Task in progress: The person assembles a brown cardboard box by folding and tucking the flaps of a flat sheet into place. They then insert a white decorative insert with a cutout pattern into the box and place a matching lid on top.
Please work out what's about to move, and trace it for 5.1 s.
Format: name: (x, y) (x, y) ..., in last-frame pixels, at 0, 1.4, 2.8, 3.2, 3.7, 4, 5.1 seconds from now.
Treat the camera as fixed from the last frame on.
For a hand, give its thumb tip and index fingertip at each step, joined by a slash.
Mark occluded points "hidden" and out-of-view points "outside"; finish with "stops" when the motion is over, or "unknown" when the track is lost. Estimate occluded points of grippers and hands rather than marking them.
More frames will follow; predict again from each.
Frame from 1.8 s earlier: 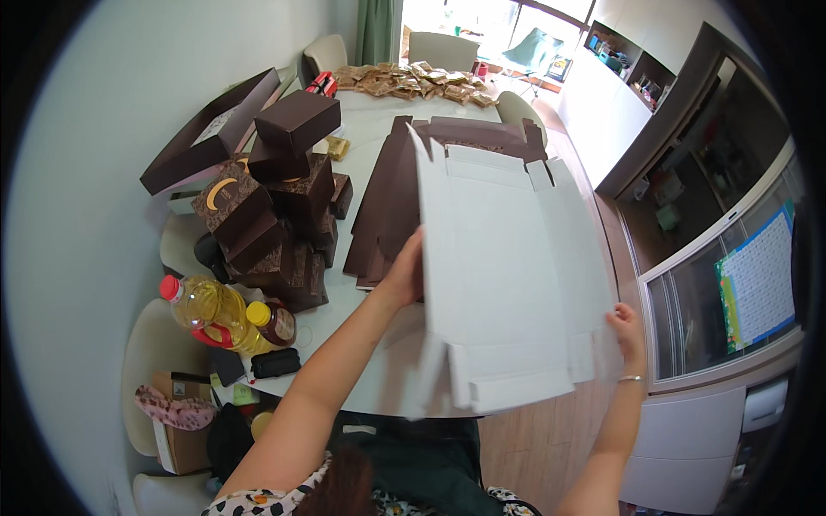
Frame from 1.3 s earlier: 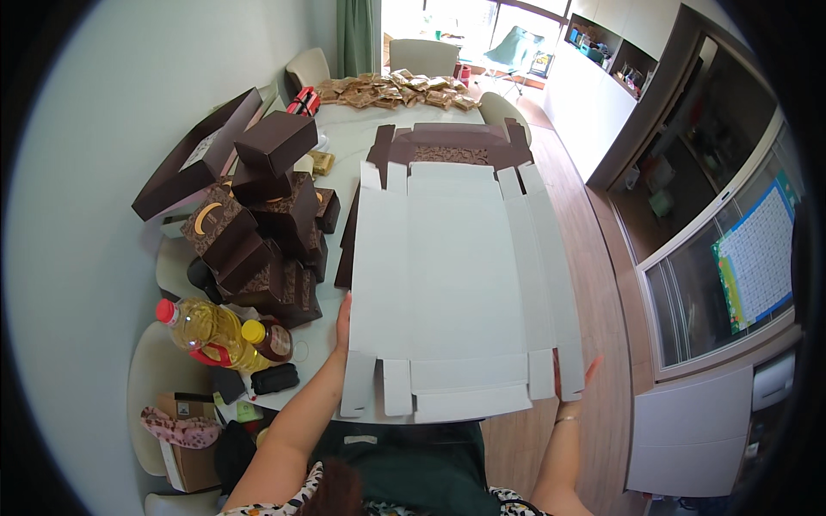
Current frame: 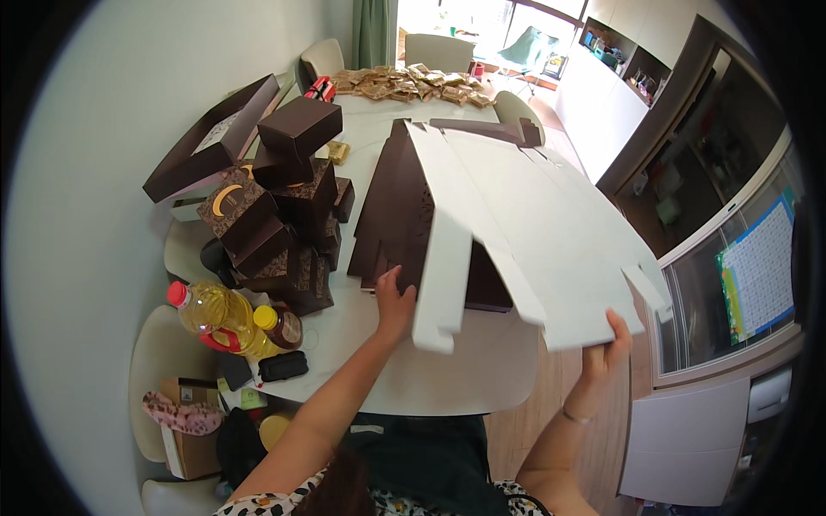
white flat cardboard box sheet: (542, 226) (639, 384) (550, 226) (485, 213) (454, 212) (396, 212) (446, 259)
brown lid sheet with cutout pattern and gold moon: (423, 193) (500, 183) hidden (590, 78) (525, 203) (507, 204) (505, 185)
left hand: (410, 286)/(400, 267) (478, 200)/(473, 193) unknown
right hand: (608, 319)/(611, 300) (622, 500)/(619, 474) (581, 318)/(581, 301) (503, 276)/(500, 271) (509, 296)/(499, 288) (510, 296)/(501, 290) (534, 263)/(520, 258)

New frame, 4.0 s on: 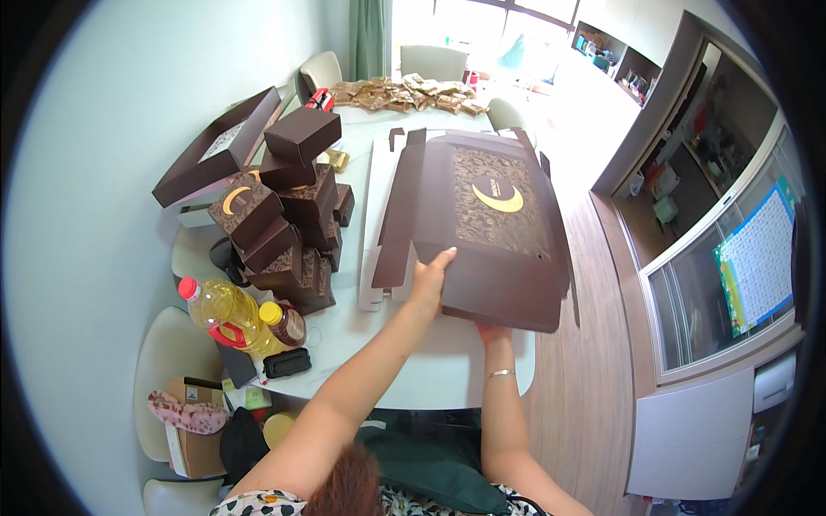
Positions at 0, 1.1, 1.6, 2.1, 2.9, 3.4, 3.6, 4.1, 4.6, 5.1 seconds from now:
white flat cardboard box sheet: (387, 213) (437, 256) (441, 214) (419, 198) (417, 201) (415, 200) (412, 195) (416, 197) (421, 205) (422, 180)
brown lid sheet with cutout pattern and gold moon: (493, 200) (488, 181) (491, 179) (490, 166) (492, 169) (492, 174) (489, 168) (491, 168) (491, 171) (495, 161)
plain dark brown flat box sheet: (463, 269) (463, 269) (463, 269) (463, 269) (459, 258) (469, 243) (471, 233) (465, 230) (474, 242) (481, 207)
plain dark brown flat box sheet: hidden hidden hidden hidden hidden (462, 267) (462, 267) (462, 267) (473, 251) (483, 211)
left hand: (454, 252)/(453, 247) (433, 297)/(438, 285) (443, 252)/(447, 241) (411, 294)/(402, 283) (399, 270)/(407, 270) (403, 222)/(413, 217) (401, 209)/(408, 199) (445, 307)/(448, 306) (448, 241)/(453, 246) (458, 193)/(459, 195)
right hand: (503, 291)/(494, 286) (520, 254)/(508, 250) (528, 230)/(514, 222) (531, 207)/(522, 198) (533, 213)/(523, 203) (530, 229)/(519, 226) (523, 229)/(517, 233) (527, 221)/(516, 210) (532, 226)/(519, 216) (547, 204)/(532, 200)

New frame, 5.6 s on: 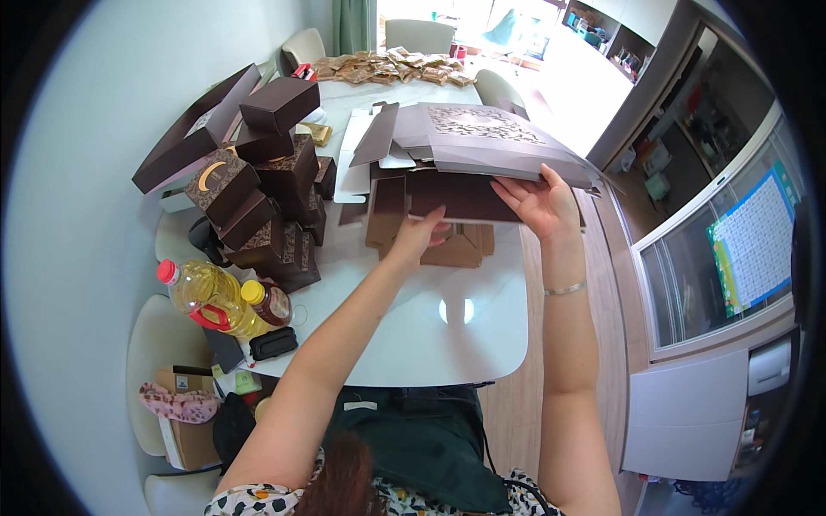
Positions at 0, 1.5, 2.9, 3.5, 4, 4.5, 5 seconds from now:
white flat cardboard box sheet: (410, 155) (451, 202) (459, 173) (411, 140) (373, 135) (377, 145) (380, 148)
brown lid sheet with cutout pattern and gold moon: (480, 125) (481, 123) (496, 106) (474, 114) (466, 113) (474, 118) (476, 120)
plain dark brown flat box sheet: (452, 172) (458, 207) stops
plain dark brown flat box sheet: (458, 197) (447, 221) stops
left hand: (442, 208)/(441, 211) (428, 245)/(422, 255) (439, 217)/(436, 216) (422, 142)/(435, 148) (411, 119)/(426, 126) (416, 129)/(430, 136) (419, 133)/(430, 141)
right hand: (541, 165)/(519, 160) (550, 162)/(537, 162) (555, 105)/(545, 114) (548, 132)/(535, 143) (510, 173)/(503, 171) (481, 258)/(475, 257) (496, 259)/(491, 260)

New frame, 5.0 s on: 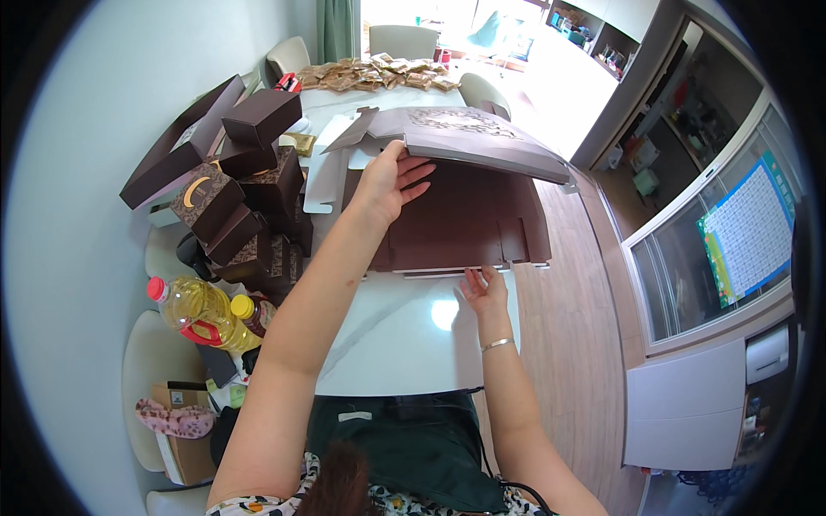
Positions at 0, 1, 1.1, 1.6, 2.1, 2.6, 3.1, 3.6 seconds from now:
white flat cardboard box sheet: (364, 157) (386, 165) (388, 166) (387, 170) (383, 156) (381, 154) (344, 129) (344, 128)
plain dark brown flat box sheet: (449, 215) (450, 183) (452, 185) (453, 190) (461, 182) (462, 178) (456, 134) (457, 130)
plain dark brown flat box sheet: (435, 228) (435, 228) (435, 228) (434, 231) (453, 192) (457, 183) (453, 140) (454, 135)
tan slotted cardboard insert: hidden hidden hidden hidden (436, 223) (436, 223) (436, 223) (440, 201)
left hand: (402, 141)/(414, 149) (427, 281)/(430, 282) (430, 273)/(435, 271) (431, 264)/(434, 269) (417, 180)/(428, 186) (416, 173)/(433, 178) (418, 131)/(440, 139) (418, 126)/(437, 137)
right hand: (485, 263)/(480, 264) (512, 176)/(492, 182) (512, 176)/(495, 183) (510, 180)/(494, 187) (516, 178)/(499, 176) (436, 265)/(445, 245) (426, 281)/(437, 239) (450, 254)/(452, 233)

